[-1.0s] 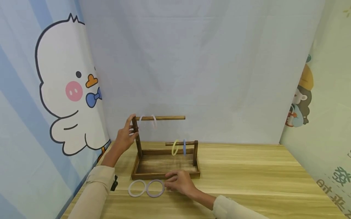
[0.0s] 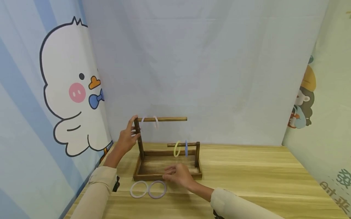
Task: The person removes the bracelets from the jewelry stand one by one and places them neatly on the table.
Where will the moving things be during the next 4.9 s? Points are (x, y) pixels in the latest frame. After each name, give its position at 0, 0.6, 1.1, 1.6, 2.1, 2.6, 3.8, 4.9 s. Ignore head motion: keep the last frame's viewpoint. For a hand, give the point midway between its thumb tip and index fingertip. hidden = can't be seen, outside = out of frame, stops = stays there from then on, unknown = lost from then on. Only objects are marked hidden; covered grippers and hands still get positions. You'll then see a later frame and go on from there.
right hand: (163, 169) (159, 161) (158, 155) (157, 149) (158, 143) (158, 138) (151, 127) (150, 127)

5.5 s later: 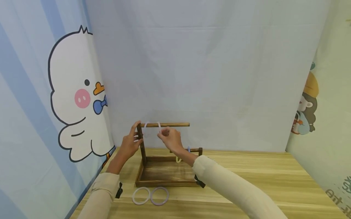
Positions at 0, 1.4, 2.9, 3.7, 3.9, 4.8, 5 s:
pale pink bracelet: (160, 128) (162, 130) (172, 130) (175, 130) (177, 130) (183, 131) (185, 131)
right hand: (158, 132) (164, 129) (174, 129) (176, 129) (178, 129) (184, 130) (185, 129)

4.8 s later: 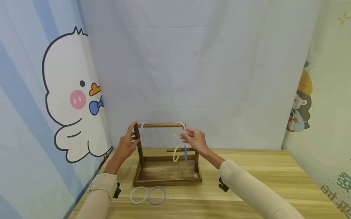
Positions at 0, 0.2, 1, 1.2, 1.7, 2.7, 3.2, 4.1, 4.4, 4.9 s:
pale pink bracelet: (179, 130) (181, 130) (186, 129) (188, 130) (188, 135) (183, 143) (181, 148) (180, 155) (179, 158) (176, 166)
right hand: (180, 129) (181, 129) (187, 128) (189, 128) (190, 133) (187, 140) (185, 145) (184, 150) (183, 154) (180, 160)

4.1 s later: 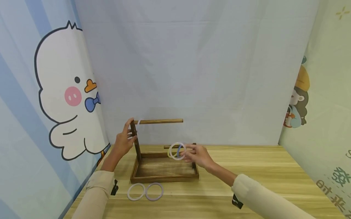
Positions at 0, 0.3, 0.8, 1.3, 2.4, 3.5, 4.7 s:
pale pink bracelet: (178, 151) (176, 155) (174, 163) (172, 170) (172, 184) (171, 189) (171, 190)
right hand: (181, 147) (180, 151) (177, 157) (175, 163) (175, 175) (175, 181) (177, 182)

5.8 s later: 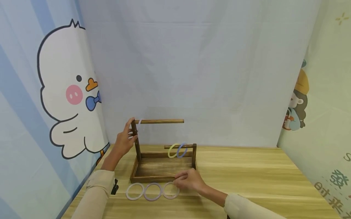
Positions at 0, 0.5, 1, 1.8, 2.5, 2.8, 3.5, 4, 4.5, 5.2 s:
right hand: (172, 176) (168, 170) (163, 166) (159, 159) (154, 154) (151, 150) (146, 140) (142, 133) (140, 128) (136, 127)

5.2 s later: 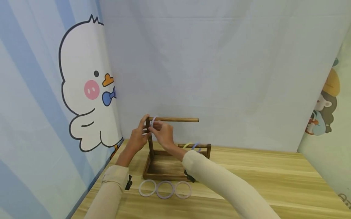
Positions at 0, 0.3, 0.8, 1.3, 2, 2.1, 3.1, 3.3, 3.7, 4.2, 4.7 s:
light lavender bracelet: (153, 123) (155, 123) (158, 123) (161, 123) (166, 124) (167, 124) (179, 125) (182, 125) (188, 126) (192, 126) (196, 126)
right hand: (150, 124) (151, 124) (157, 123) (161, 123) (166, 124) (167, 124) (179, 124) (182, 124) (187, 125) (192, 125) (197, 124)

